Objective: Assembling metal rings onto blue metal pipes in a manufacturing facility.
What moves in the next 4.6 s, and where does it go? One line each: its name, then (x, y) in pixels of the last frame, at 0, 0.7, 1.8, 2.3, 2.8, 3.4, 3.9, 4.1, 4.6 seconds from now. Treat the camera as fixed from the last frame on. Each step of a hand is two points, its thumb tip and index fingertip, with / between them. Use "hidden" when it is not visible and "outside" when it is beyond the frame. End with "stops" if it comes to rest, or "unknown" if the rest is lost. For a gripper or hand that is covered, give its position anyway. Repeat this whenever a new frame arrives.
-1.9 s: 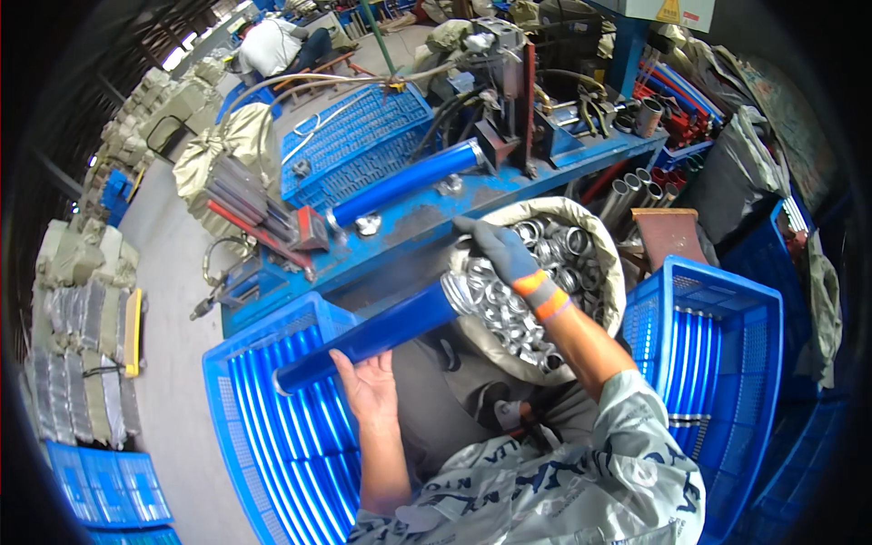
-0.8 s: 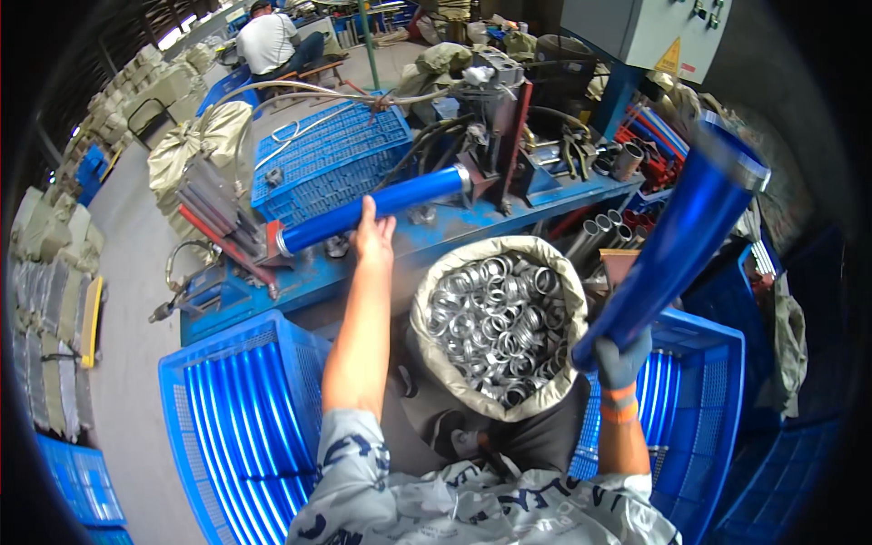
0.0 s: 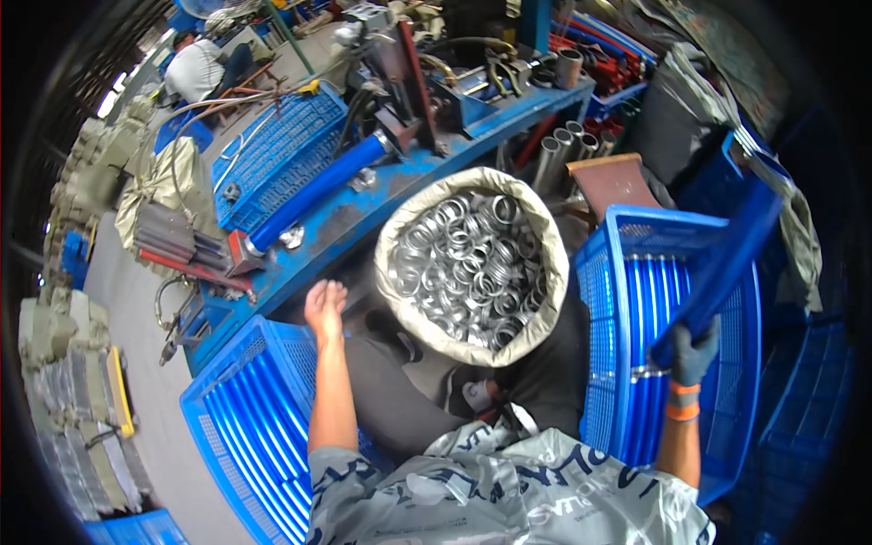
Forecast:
blue metal pipe: (719, 270) (654, 420) hidden hidden hidden hidden hidden hidden hidden
blue metal pipe: hidden hidden hidden hidden hidden hidden (282, 469) (288, 418) (356, 371)
silver metal ring: hidden hidden hidden hidden hidden hidden hidden (478, 258) (474, 307)
left hand: (333, 282)/(326, 279) (335, 312)/(327, 305) outside unknown
right hand: (679, 327)/(692, 310) (645, 452)/(654, 449) (566, 274)/(563, 258) (512, 257)/(509, 238) (482, 236)/(474, 197) (458, 227)/(470, 208) (507, 266)/(508, 250) (482, 268)/(473, 266) (471, 338)/(461, 287)

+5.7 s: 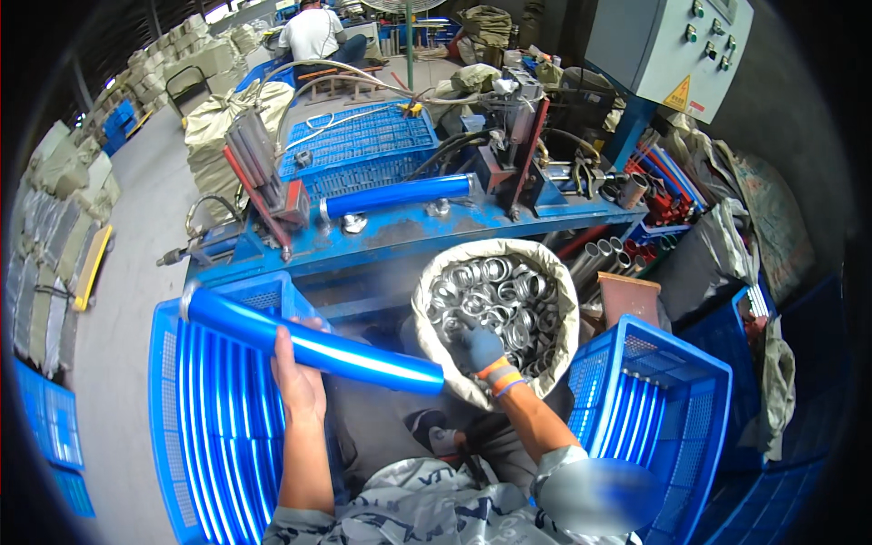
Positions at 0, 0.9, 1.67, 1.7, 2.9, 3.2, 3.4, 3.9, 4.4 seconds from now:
blue metal pipe: (396, 193) (396, 193) (396, 193) (396, 193) (396, 193) (396, 193) (380, 190) (400, 194) (638, 307)
blue metal pipe: (313, 347) (345, 352) (439, 303) (437, 302) (329, 309) (258, 316) (236, 321) (279, 277) (407, 208)
silver metal ring: (187, 301) (219, 359) (386, 241) (385, 243) (229, 279) (190, 342) (180, 366) (200, 320) (301, 230)
silver metal ring: hidden (467, 335) hidden hidden hidden (383, 292) (349, 284) (392, 253) (485, 204)
left hand: (279, 328)/(296, 314) (325, 351)/(325, 339) (456, 335)/(438, 291) (454, 334)/(439, 293) (316, 316)/(310, 284) (262, 324)/(273, 316) (244, 340)/(252, 330) (269, 300)/(277, 294) (378, 210)/(384, 211)
right hand: (455, 342)/(457, 335) (465, 355)/(467, 322) (501, 337)/(477, 341) (497, 339)/(471, 346) (461, 311)/(439, 320) (401, 223)/(415, 205) (403, 191)/(399, 163) (438, 212)/(446, 172) (577, 351)/(593, 338)

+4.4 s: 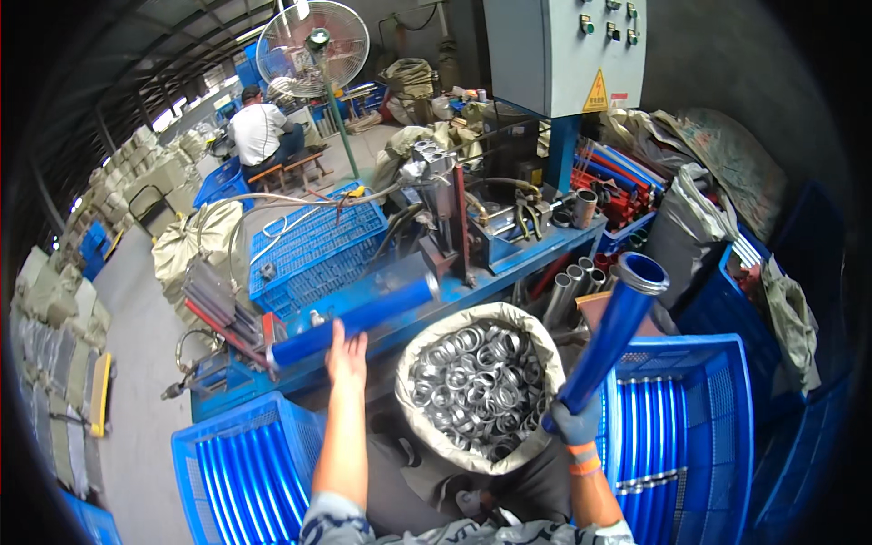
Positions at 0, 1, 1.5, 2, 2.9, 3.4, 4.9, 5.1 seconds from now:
blue metal pipe: (608, 341) (713, 491) (653, 529) hidden hidden hidden hidden hidden
blue metal pipe: (354, 320) (352, 295) stops
blue metal pipe: hidden hidden hidden hidden hidden outside (378, 471) (376, 474)
left hand: (333, 324)/(341, 320) (331, 294)/(340, 302) (313, 329)/(315, 325) (397, 417)/(403, 411) outside outside (378, 490)/(366, 459) (373, 493)/(367, 464)
right hand: (555, 405)/(569, 387) (691, 517)/(714, 507) outside (691, 461)/(697, 449) (451, 408)/(450, 395) (491, 413)/(496, 390) (491, 424)/(466, 408) (475, 443)/(460, 422)

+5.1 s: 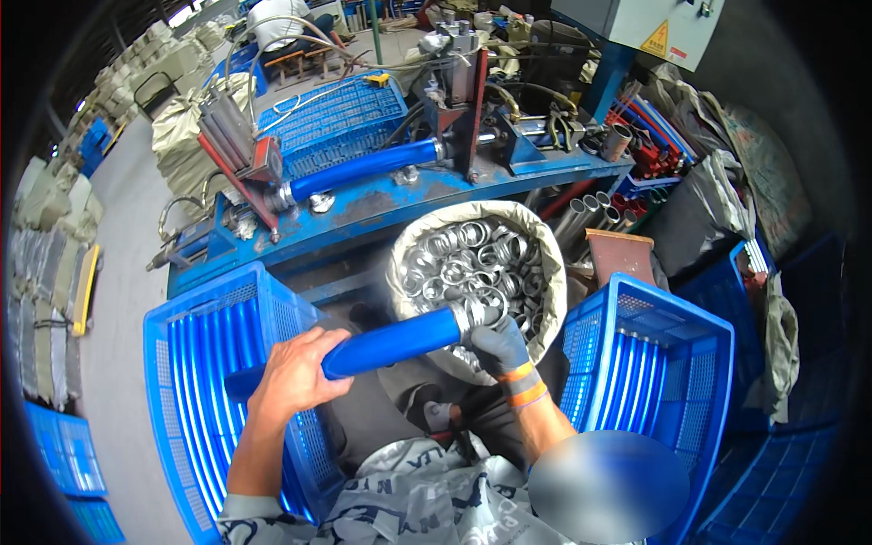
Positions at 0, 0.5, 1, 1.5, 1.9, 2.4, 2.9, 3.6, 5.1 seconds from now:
blue metal pipe: (364, 166) (364, 166) (364, 166) (364, 166) (364, 166) (364, 166) (364, 166) (364, 166) (685, 300)
blue metal pipe: (357, 354) (356, 360) (334, 349) (327, 343) (327, 346) (329, 339) (329, 335) (289, 302) (361, 172)
silver metal ring: (462, 319) (463, 323) (392, 288) (194, 359) (188, 356) (198, 348) (206, 346) (197, 336) (281, 197)
silver metal ring: (488, 308) (490, 315) (480, 319) (478, 327) (461, 329) (455, 324) (447, 318) (383, 267) (439, 152)
left hand: (350, 377)/(349, 341) (348, 385)/(349, 344) (338, 383)/(325, 344) (285, 350)/(301, 327) (294, 352)/(303, 331) (295, 345)/(310, 325) (297, 343)/(309, 321) (260, 320)/(279, 305) (356, 162)/(358, 179)
right hand: (475, 336)/(463, 308) (465, 348)/(456, 306) (499, 318)/(472, 317) (452, 367)/(458, 311) (457, 347)/(454, 307) (453, 350)/(449, 314) (445, 345)/(446, 301) (422, 215)/(426, 195) (660, 362)/(684, 343)

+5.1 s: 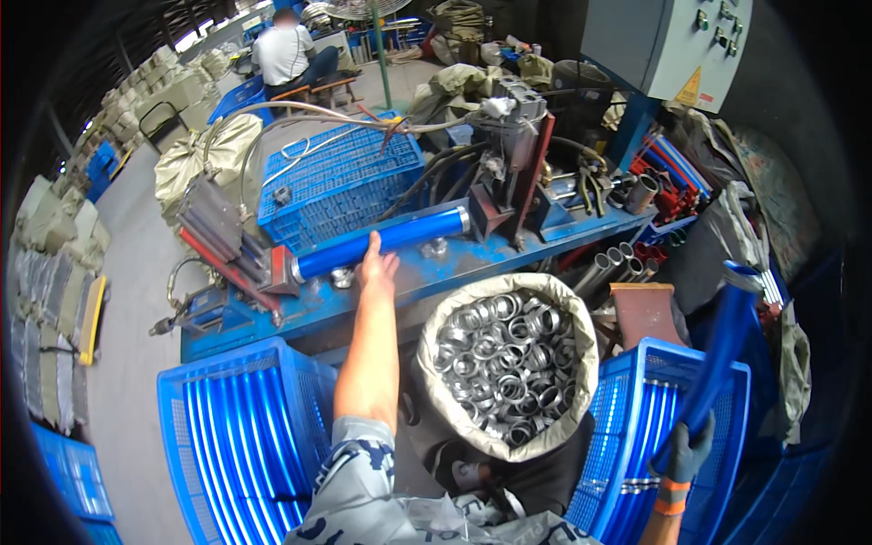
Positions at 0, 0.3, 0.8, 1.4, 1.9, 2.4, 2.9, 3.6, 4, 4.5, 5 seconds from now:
blue metal pipe: (711, 371) (692, 457) (646, 533) hidden hidden hidden hidden hidden hidden hidden hidden
blue metal pipe: hidden hidden hidden hidden hidden hidden (241, 439) (375, 445) (408, 464) (406, 469) (408, 459)
silver metal ring: hidden hidden hidden hidden hidden hidden hidden (538, 383) (525, 414) (516, 431) (507, 423)
left hand: (376, 233)/(377, 247) (359, 244)/(370, 251) (305, 372)/(307, 372) (331, 489)/(304, 490) (282, 503)/(273, 503) (232, 461)/(212, 462) (259, 462)/(240, 458) (359, 471)/(347, 436) (393, 487)/(396, 452) (386, 492)/(396, 455) (397, 480)/(403, 444)
right hand: (686, 431)/(708, 410) (684, 498)/(704, 490) outside (669, 464)/(676, 457) (515, 377)/(518, 348) (519, 377)/(523, 353) (528, 365)/(530, 350) (545, 394)/(531, 371) (533, 427)/(521, 397) (516, 449)/(510, 403) (509, 443)/(505, 397)

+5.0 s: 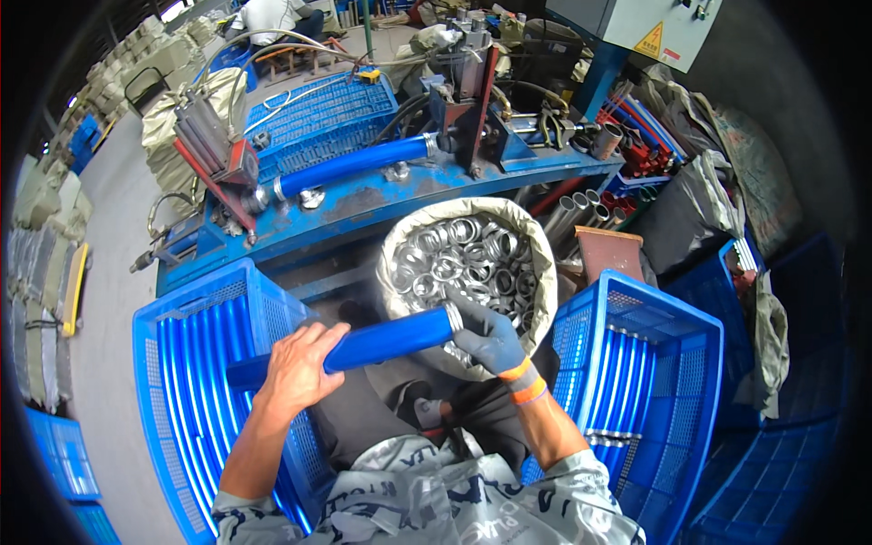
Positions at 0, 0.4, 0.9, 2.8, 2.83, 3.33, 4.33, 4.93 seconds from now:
blue metal pipe: (354, 162) (354, 162) (354, 162) (354, 162) (354, 162) (354, 162) (561, 243) (551, 272)
blue metal pipe: (352, 349) (289, 304) (342, 332) (255, 291) (255, 288) (253, 288) (338, 160) (352, 164)
silver metal ring: (454, 319) (224, 199) (222, 340) (165, 338) (166, 336) (171, 337) (252, 187) (271, 188)
silver metal ring: hidden hidden (469, 319) (354, 251) (354, 248) (320, 234) (419, 134) (432, 146)
left hand: (340, 374)/(346, 331) (330, 344)/(313, 312) (311, 334)/(324, 318) (229, 306)/(242, 290) (228, 305)/(243, 289) (221, 303)/(238, 288) (337, 151)/(336, 164) (338, 245)/(334, 244)
right hand: (455, 339)/(452, 293) (509, 328)/(508, 321) (472, 333)/(462, 308) (355, 274)/(355, 230) (355, 276)/(355, 231) (347, 225)/(347, 186) (523, 301)/(527, 284) (519, 327)/(522, 311)

